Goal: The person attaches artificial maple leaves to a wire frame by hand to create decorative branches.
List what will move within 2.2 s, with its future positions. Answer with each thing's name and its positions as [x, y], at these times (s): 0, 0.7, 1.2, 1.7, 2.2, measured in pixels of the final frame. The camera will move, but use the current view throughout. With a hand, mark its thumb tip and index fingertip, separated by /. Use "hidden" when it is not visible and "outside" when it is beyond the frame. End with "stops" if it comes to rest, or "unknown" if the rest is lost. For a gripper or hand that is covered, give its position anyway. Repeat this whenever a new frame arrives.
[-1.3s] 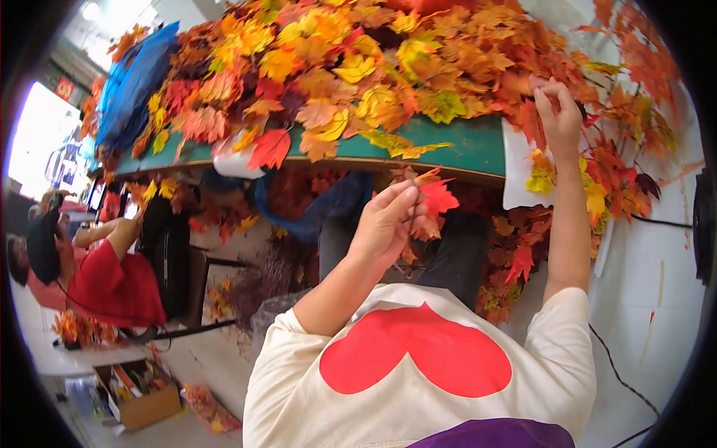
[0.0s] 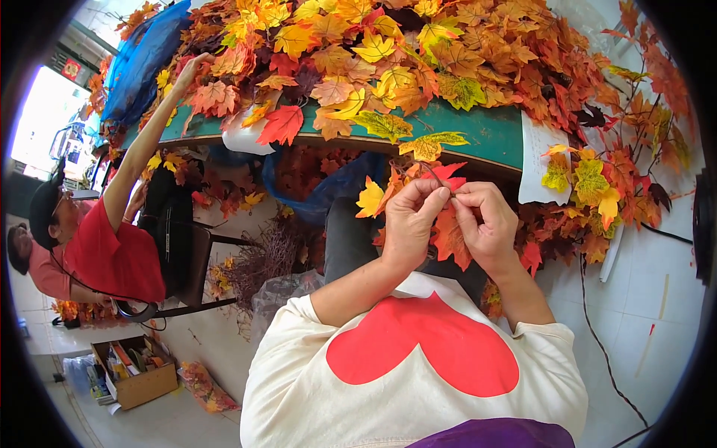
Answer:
wire branch with maple leaves: [423, 185] [402, 180] [365, 175] [361, 168] [369, 170]
orange maple leaf: [450, 236] [449, 210] [409, 176] [411, 191] [414, 191]
left hand: [445, 192]/[446, 191] [428, 209]/[434, 198] [379, 189]/[383, 182] [380, 190]/[385, 183] [383, 187]/[389, 180]
right hand: [458, 201]/[467, 199] [444, 180]/[448, 179] [359, 110]/[358, 104] [314, 95]/[313, 92] [352, 13]/[351, 12]

